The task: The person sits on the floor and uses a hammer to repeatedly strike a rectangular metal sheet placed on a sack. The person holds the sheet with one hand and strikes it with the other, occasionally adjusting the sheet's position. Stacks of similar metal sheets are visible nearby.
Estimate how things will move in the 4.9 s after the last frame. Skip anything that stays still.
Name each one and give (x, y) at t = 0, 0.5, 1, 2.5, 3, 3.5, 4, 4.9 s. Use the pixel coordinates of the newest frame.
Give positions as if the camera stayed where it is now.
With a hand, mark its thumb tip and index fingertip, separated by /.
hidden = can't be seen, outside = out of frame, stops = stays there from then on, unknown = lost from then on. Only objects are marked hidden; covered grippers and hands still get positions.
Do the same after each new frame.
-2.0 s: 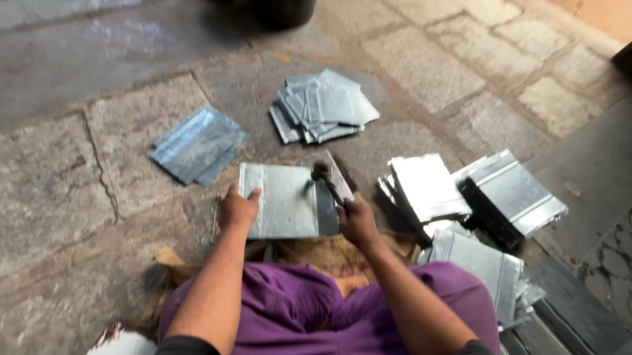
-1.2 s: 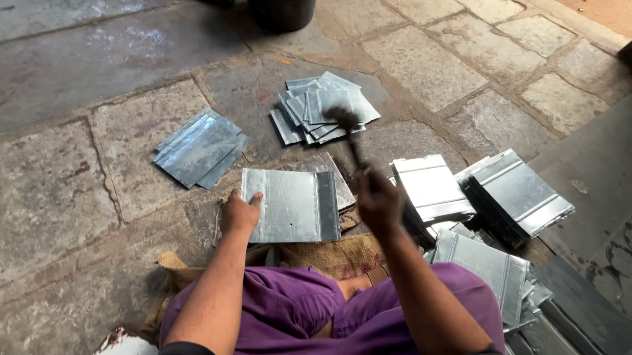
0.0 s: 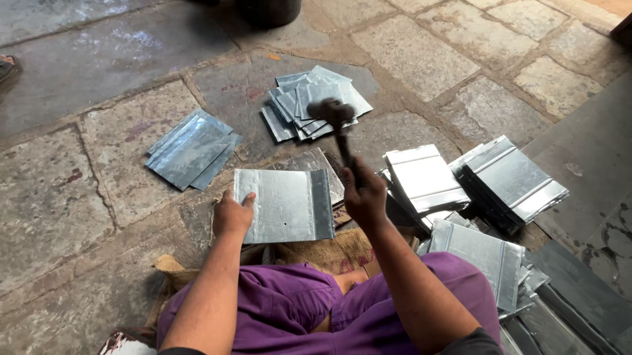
ball-peen hammer: (343, 144) (345, 178) (404, 137) (365, 180) (376, 174) (389, 170) (370, 156) (325, 193)
rectangular metal sheet with small hole: (282, 205) (279, 208) (292, 183) (271, 184) (270, 183) (272, 184) stops
left hand: (255, 195)/(232, 195) (240, 192)/(225, 193) (246, 197)/(261, 189) (248, 180)/(220, 193) stops
right hand: (347, 175)/(345, 172) (346, 187)/(345, 194) (394, 161)/(387, 156) (359, 197)/(365, 178) (367, 194)/(372, 178) (373, 189)/(376, 179) (368, 187)/(369, 177) (331, 209)/(330, 203)

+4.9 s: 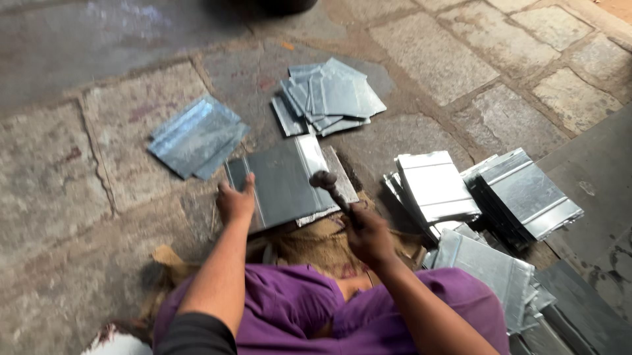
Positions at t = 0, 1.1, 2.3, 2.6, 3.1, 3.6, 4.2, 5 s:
ball-peen hammer: (338, 197) (345, 187) (397, 172) (330, 198) (329, 195) (332, 191) (336, 182) (400, 171)
rectangular metal sheet with small hole: (281, 183) (284, 193) (281, 196) (281, 193) (281, 195) (282, 197) (283, 202) (285, 202)
left hand: (254, 177)/(226, 183) (250, 177)/(226, 184) (250, 187)/(226, 190) (252, 187)/(226, 190) stops
right hand: (343, 214)/(343, 208) (350, 209)/(354, 188) (386, 202)/(388, 193) (337, 212)/(338, 205) (340, 206)/(341, 199) (345, 204)/(346, 199) (340, 200)/(344, 188) (371, 192)/(375, 176)

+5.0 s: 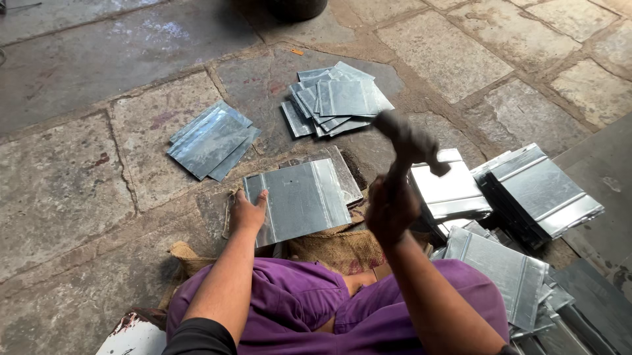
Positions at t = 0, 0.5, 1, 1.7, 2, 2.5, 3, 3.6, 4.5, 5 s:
ball-peen hammer: (400, 166) (394, 161) (388, 163) (331, 175) (363, 156) (386, 152) (374, 160) (356, 181) (365, 180) (342, 198)
rectangular metal sheet with small hole: (296, 202) (297, 204) (297, 208) (295, 209) (294, 207) (295, 205) (293, 203) (291, 200) (289, 194) (286, 188)
left hand: (265, 192)/(243, 193) (268, 193)/(241, 192) (270, 196)/(242, 196) (268, 199)/(240, 200) (264, 196)/(242, 200) (264, 195)/(242, 198) (263, 191)/(241, 197) (257, 188)/(239, 196) (252, 182)/(240, 194) (248, 178)/(238, 190)
right hand: (372, 187)/(375, 171) (380, 183)/(389, 166) (377, 186)/(374, 180) (336, 192)/(339, 183) (363, 182)/(365, 168) (379, 186)/(386, 165) (372, 189)/(369, 172) (354, 194)/(352, 183) (363, 200)/(359, 188) (349, 210)/(347, 208)

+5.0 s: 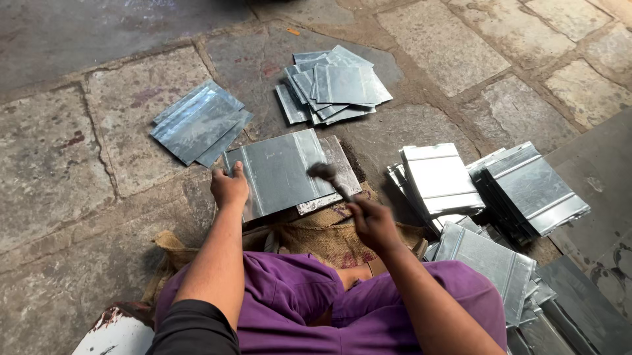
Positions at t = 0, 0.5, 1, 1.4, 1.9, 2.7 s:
ball-peen hammer: (342, 190) (342, 202) (361, 195) (412, 168) (391, 170) (362, 168)
rectangular metal sheet with small hole: (279, 175) (279, 172) (280, 172) (300, 170) (301, 177) (298, 187)
left hand: (239, 163)/(228, 176) (236, 162)/(225, 175) (244, 165)/(242, 172) (269, 194)/(285, 186) (273, 194)/(254, 202) (267, 191)/(248, 187)
right hand: (349, 203)/(346, 201) (353, 217)/(356, 219) (370, 207)/(371, 206) (409, 183)/(402, 187) (390, 188)/(387, 193) (361, 176)/(361, 164)

